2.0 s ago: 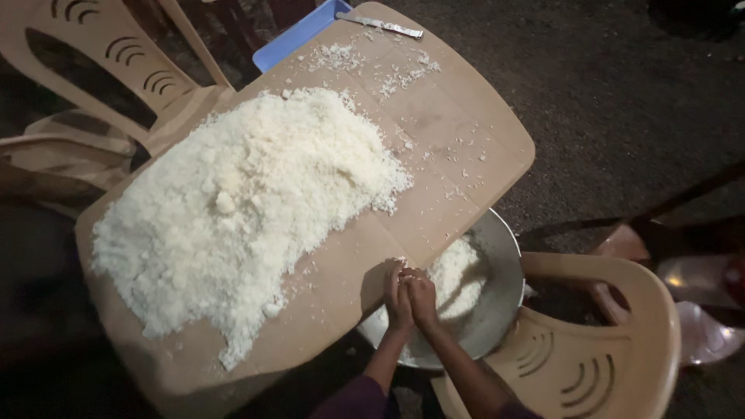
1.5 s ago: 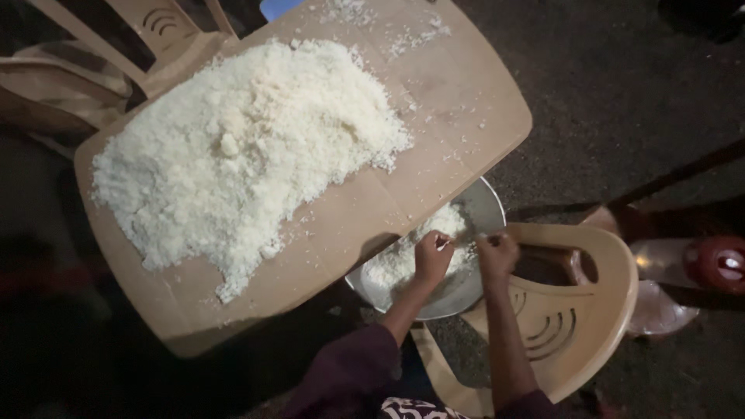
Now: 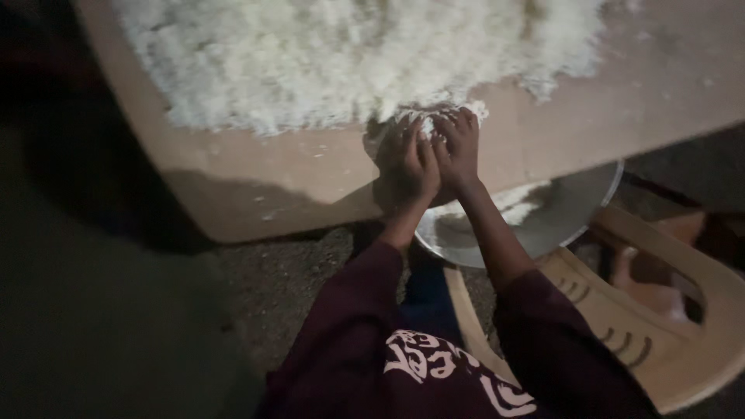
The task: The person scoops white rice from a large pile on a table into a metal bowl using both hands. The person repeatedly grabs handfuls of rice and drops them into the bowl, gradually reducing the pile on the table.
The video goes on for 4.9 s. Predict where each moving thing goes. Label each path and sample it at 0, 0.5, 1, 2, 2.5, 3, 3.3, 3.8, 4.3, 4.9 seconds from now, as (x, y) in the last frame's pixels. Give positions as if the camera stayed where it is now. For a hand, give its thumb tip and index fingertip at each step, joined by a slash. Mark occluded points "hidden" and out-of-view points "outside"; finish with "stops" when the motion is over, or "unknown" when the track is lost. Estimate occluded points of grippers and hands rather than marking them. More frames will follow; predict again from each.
handful of white rice: (428, 121) (530, 123) (601, 128) (557, 205) (605, 210) (528, 223) (520, 213) (510, 215) (559, 215) (576, 216)
left hand: (420, 134)/(421, 116) (531, 97)/(517, 84) (614, 135)/(607, 113) (562, 190)/(559, 201) (606, 210)/(598, 202) (519, 233)/(508, 209) (474, 236)/(469, 213) (483, 217)/(481, 214) (555, 218)/(539, 218) (601, 220)/(600, 206)
right hand: (435, 141)/(435, 122) (563, 111)/(548, 94) (615, 137)/(606, 119) (568, 214)/(550, 206) (604, 206)/(601, 203) (562, 212)/(568, 199) (557, 161)/(566, 151) (545, 207)/(534, 209) (565, 218)/(546, 211) (599, 223)/(595, 229)

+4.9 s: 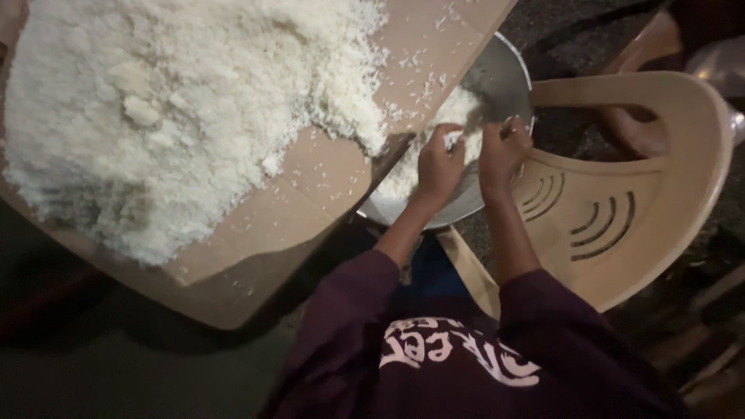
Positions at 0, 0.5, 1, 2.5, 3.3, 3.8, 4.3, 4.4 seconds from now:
handful of white rice: (454, 141) (360, 125) (431, 141) (351, 133) (467, 162) (466, 153) hidden hidden
left hand: (460, 136)/(454, 124) (356, 137)/(342, 121) (426, 157)/(431, 145) (332, 120)/(341, 107) (458, 159)/(469, 156) (464, 142)/(470, 148) (475, 161)/(474, 166) (484, 152)/(481, 156)
right hand: (489, 129)/(493, 135) (384, 128)/(371, 110) (438, 147)/(433, 137) (350, 125)/(345, 113) (479, 147)/(468, 142) (470, 152)/(465, 141) (508, 140)/(508, 135) (517, 135)/(522, 130)

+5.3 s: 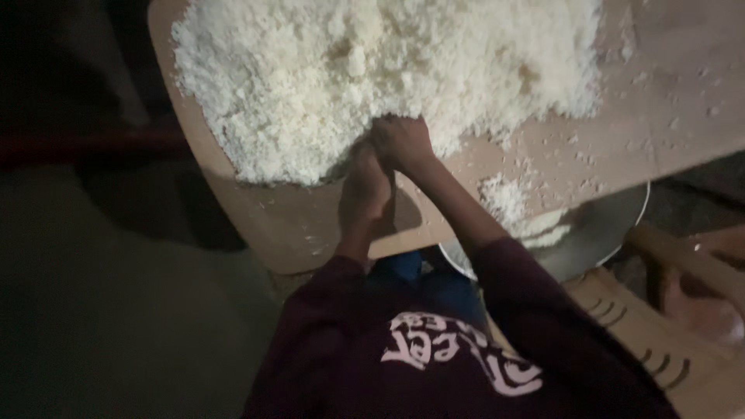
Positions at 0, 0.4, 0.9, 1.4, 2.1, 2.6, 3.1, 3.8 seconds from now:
handful of white rice: hidden (400, 128) (475, 148) (506, 149) (641, 232) (597, 243) (604, 248) (607, 243)
left hand: (380, 163)/(372, 149) (409, 170)/(396, 151) (462, 162)/(445, 144) (493, 150)/(477, 125) (637, 240)/(628, 227) (609, 234)/(607, 231) (636, 228)/(628, 220) (625, 223)/(613, 219)
right hand: (374, 135)/(381, 135) (393, 150)/(400, 150) (496, 129)/(497, 115) (541, 129)/(524, 111) (645, 251)/(639, 235) (615, 235)/(605, 223) (610, 229)/(592, 223) (631, 233)/(612, 224)

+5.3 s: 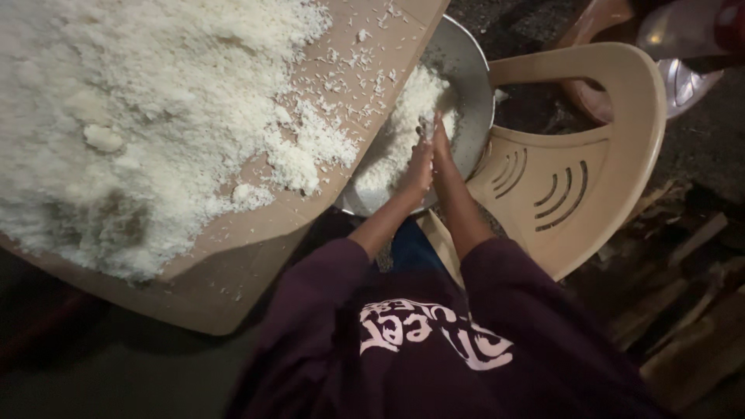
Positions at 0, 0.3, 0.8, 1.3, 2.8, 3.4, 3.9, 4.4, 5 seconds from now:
handful of white rice: (427, 128) (406, 147) hidden hidden (369, 127) (437, 117) hidden hidden hidden
left hand: (427, 138)/(422, 130) (396, 125)/(394, 123) (400, 171)/(380, 149) (393, 170)/(388, 173) (367, 132)/(376, 118) (428, 109)/(433, 95) (418, 104)/(411, 98) (318, 187)/(296, 176) (255, 194)/(241, 186)
right hand: (436, 120)/(415, 131) (413, 142)/(409, 140) (442, 108)/(446, 107) (409, 93)/(411, 87) (373, 137)/(372, 121) (431, 114)/(423, 110) (440, 92)/(448, 86) (361, 47)/(373, 6) (301, 211)/(282, 197)

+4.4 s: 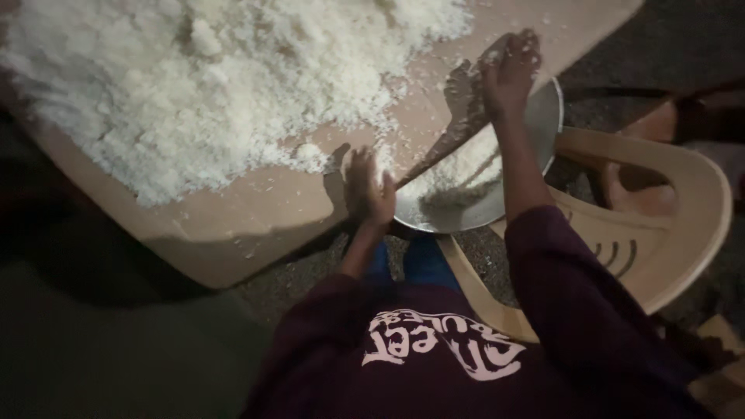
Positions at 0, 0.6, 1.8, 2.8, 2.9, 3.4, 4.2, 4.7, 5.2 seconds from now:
handful of white rice: hidden hidden (471, 182) hidden hidden (294, 119) (310, 100) (446, 152) (502, 168)
left hand: (388, 173)/(376, 152) (314, 151)/(303, 136) (478, 162)/(480, 158) (460, 204)/(462, 193) (442, 214)/(441, 170) (296, 144)/(280, 123) (312, 124)/(302, 110) (435, 146)/(440, 133) (487, 174)/(487, 152)
right hand: (489, 62)/(521, 32) (346, 189)/(336, 167) (484, 172)/(464, 173) (503, 177)/(497, 160) (476, 161)/(471, 147) (288, 127)/(288, 106) (319, 114)/(321, 102) (457, 155)/(455, 138) (496, 174)/(501, 162)

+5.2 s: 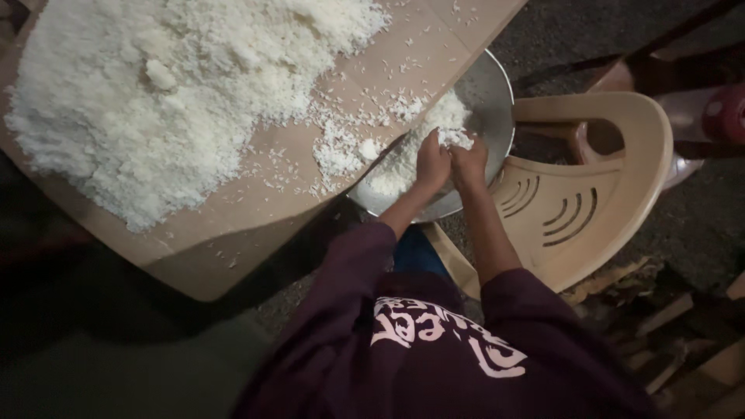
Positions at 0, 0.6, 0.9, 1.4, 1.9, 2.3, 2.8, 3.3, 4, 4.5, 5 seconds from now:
handful of white rice: (454, 137) (453, 129) hidden hidden hidden hidden (422, 152) (429, 162) (330, 125) (246, 93) (248, 99)
left hand: (441, 147)/(437, 127) (442, 114)/(438, 130) (446, 115)/(437, 104) (322, 153)/(305, 140) (268, 174)/(251, 165) (365, 155)/(358, 141) (411, 138)/(410, 128) (415, 160)/(422, 154) (401, 174)/(397, 161) (239, 113)/(237, 101) (254, 121)/(251, 115)
right hand: (450, 144)/(453, 133) (464, 116)/(454, 119) (470, 114)/(477, 109) (380, 146)/(402, 108) (303, 158)/(284, 139) (397, 117)/(407, 115) (419, 169)/(419, 163) (448, 148)/(440, 167) (422, 136)/(425, 130) (255, 89)/(249, 87) (244, 111)/(253, 103)

